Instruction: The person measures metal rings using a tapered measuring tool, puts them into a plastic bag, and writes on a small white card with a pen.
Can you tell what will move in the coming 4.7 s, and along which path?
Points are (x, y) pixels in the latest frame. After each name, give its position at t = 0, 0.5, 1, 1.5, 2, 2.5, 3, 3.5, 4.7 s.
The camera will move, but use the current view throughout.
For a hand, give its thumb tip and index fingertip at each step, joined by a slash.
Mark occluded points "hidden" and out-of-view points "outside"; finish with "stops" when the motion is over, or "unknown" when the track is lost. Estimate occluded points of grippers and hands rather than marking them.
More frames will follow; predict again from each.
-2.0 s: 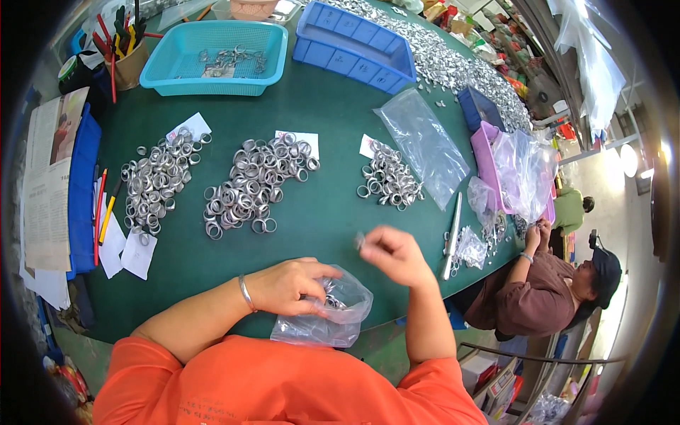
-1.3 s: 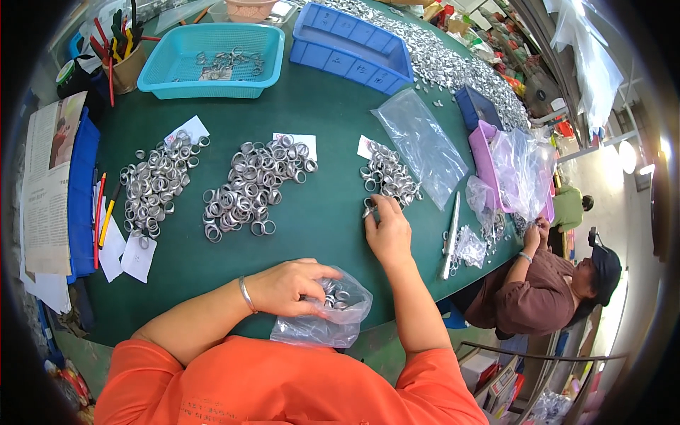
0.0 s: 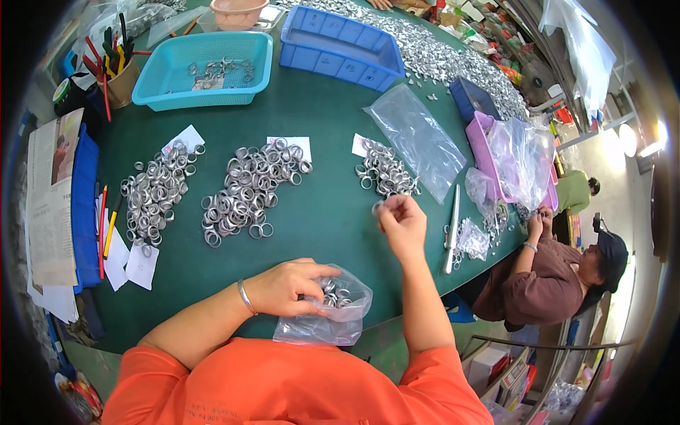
bunch of silver rings: (386, 170) (384, 174) (386, 194) stops
silver metal ring: hidden hidden (388, 253) (385, 246) (381, 241) (385, 247) hidden hidden hidden
right hand: (377, 211)/(383, 211) (372, 209)/(375, 187) (409, 248)/(412, 236) (382, 250)/(392, 240) (374, 241)/(383, 229) (389, 242)/(394, 238) (349, 298)/(347, 291) (366, 251)/(374, 240) (387, 230)/(389, 223)

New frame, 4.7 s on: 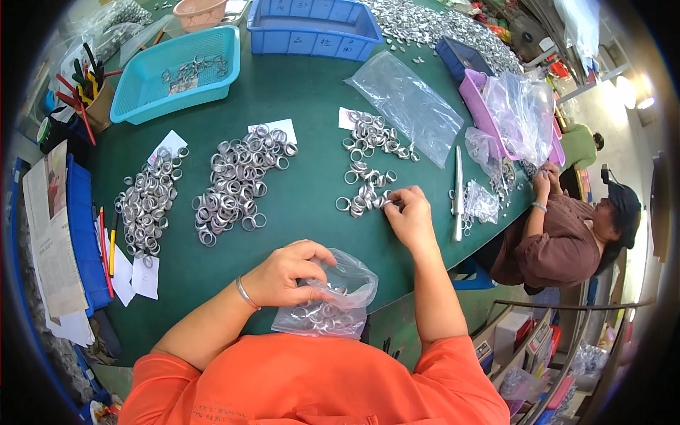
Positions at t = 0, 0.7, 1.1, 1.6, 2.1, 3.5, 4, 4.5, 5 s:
bunch of silver rings: (372, 159) (372, 159) (372, 159) (372, 159) (372, 159) (372, 159) (373, 147) stops
right hand: (390, 203)/(391, 197) (373, 262)/(362, 249) (379, 210)/(382, 202) (375, 195)/(374, 187) (364, 210)/(367, 206) (373, 211)/(376, 193) (373, 188)/(382, 167) (359, 181)/(366, 166) (352, 175)/(361, 164)

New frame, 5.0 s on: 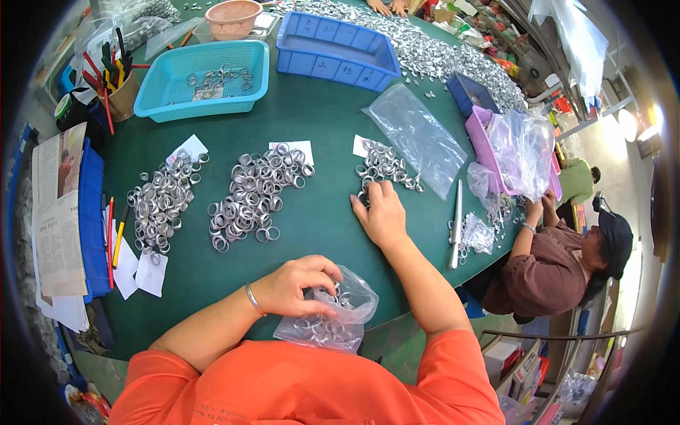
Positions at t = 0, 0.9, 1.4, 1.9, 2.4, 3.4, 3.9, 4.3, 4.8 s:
bunch of silver rings: (382, 172) (388, 166) (388, 166) (386, 168) (384, 167) (377, 162) (382, 212) (389, 229) (389, 229)
left hand: (330, 313)/(332, 294) (333, 315)/(326, 298) (331, 312)/(333, 290) (330, 310)/(331, 291) (331, 309)/(331, 291) (334, 306)/(324, 288) stops
right hand: (360, 199)/(369, 190) (356, 331)/(355, 311) (418, 194)/(420, 180) (407, 191)/(416, 177) (393, 190)/(402, 184) (372, 190)/(374, 172) (366, 219)/(370, 196) (412, 251)/(414, 233) (410, 244)/(415, 231)

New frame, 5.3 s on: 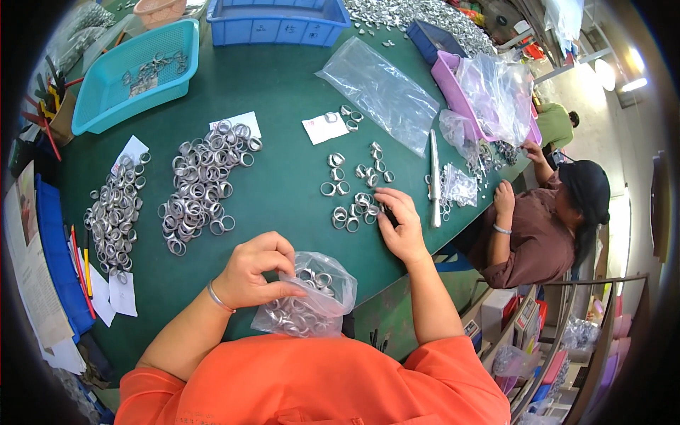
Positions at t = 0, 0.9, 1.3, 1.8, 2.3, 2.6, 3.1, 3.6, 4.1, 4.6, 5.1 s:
bunch of silver rings: (358, 197) (355, 198) (357, 204) (358, 207) (367, 202) (336, 266) hidden hidden hidden hidden hidden
silver metal ring: hidden hidden hidden hidden hidden (379, 216) (341, 246) hidden hidden hidden hidden
small bunch of silver rings: (336, 184) (336, 184) (336, 184) (336, 184) (336, 184) (336, 184) (336, 184) (338, 185) (324, 261) hidden hidden
small bunch of silver rings: (375, 168) (375, 168) (375, 168) (375, 168) (375, 168) (375, 168) (375, 168) (375, 168) (375, 168) (376, 174) (384, 182)
right hand: (387, 214)/(382, 198) (374, 216)/(367, 196) (371, 226)/(359, 205) (355, 216)/(355, 206) (363, 197)/(366, 196) (341, 238)/(336, 237) (351, 251)/(353, 237) (329, 193)/(347, 173) (334, 259)/(333, 247) (376, 187)/(381, 175) (382, 187)/(387, 179)

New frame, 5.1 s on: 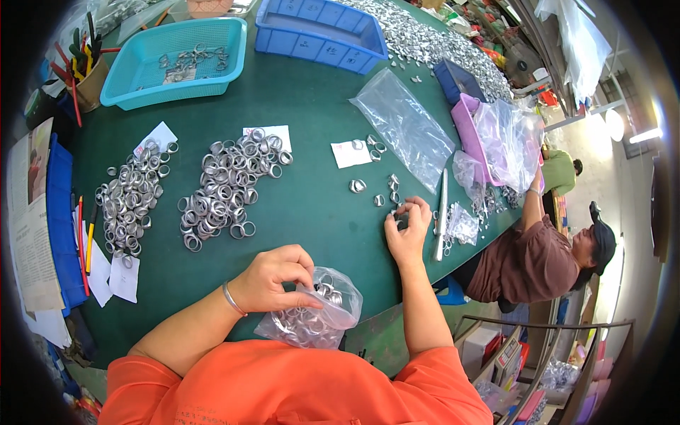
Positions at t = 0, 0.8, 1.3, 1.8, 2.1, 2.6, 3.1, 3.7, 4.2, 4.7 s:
clear plastic bag of rings: (316, 311) (314, 311) (314, 311) (313, 311) (313, 310) (313, 310) (314, 309) (315, 311) (316, 311) (349, 343)
small bunch of silver rings: (396, 212) (378, 198) (383, 197) (392, 196) (397, 195) (406, 195) hidden hidden hidden hidden
right hand: (393, 216)/(400, 210) (366, 193)/(372, 186) (368, 191)/(381, 187) (372, 163)/(379, 142) (368, 166)/(375, 157) (396, 187)/(399, 185) (350, 263)/(355, 249) (382, 208)/(388, 197) (356, 274)/(356, 267) (374, 326)/(374, 317)

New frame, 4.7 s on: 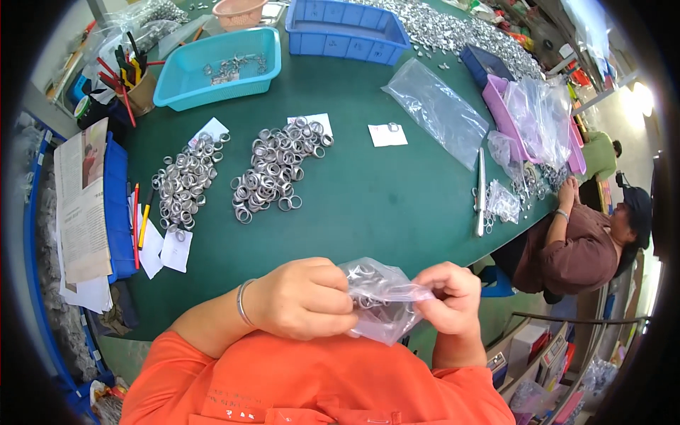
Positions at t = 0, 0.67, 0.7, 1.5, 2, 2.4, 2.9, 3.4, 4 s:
clear plastic bag of rings: (382, 301) (362, 279) stops
red pencil: (136, 226) (136, 226) (136, 226) (136, 226) (136, 226) (135, 204) (127, 208) (130, 219) (134, 227)
silver sample ring: (393, 127) (397, 137) (397, 138) (400, 149) (399, 149) (398, 149) (397, 149) (395, 152) (397, 155)
left hand: (349, 320)/(345, 316) (305, 315)/(306, 298) (293, 312)/(292, 295) (154, 242)/(149, 232) (147, 247)/(142, 238) (146, 232)/(142, 223) (143, 237)/(138, 230) (148, 237)/(139, 223) (148, 239)/(144, 231)
right hand: (410, 289)/(410, 278) (393, 144)/(391, 127) (393, 144)/(391, 128) (402, 163)/(405, 143) (402, 163)/(405, 145) (401, 163)/(402, 146) (398, 163)/(401, 146) (398, 168)/(400, 149) (392, 168)/(398, 155)

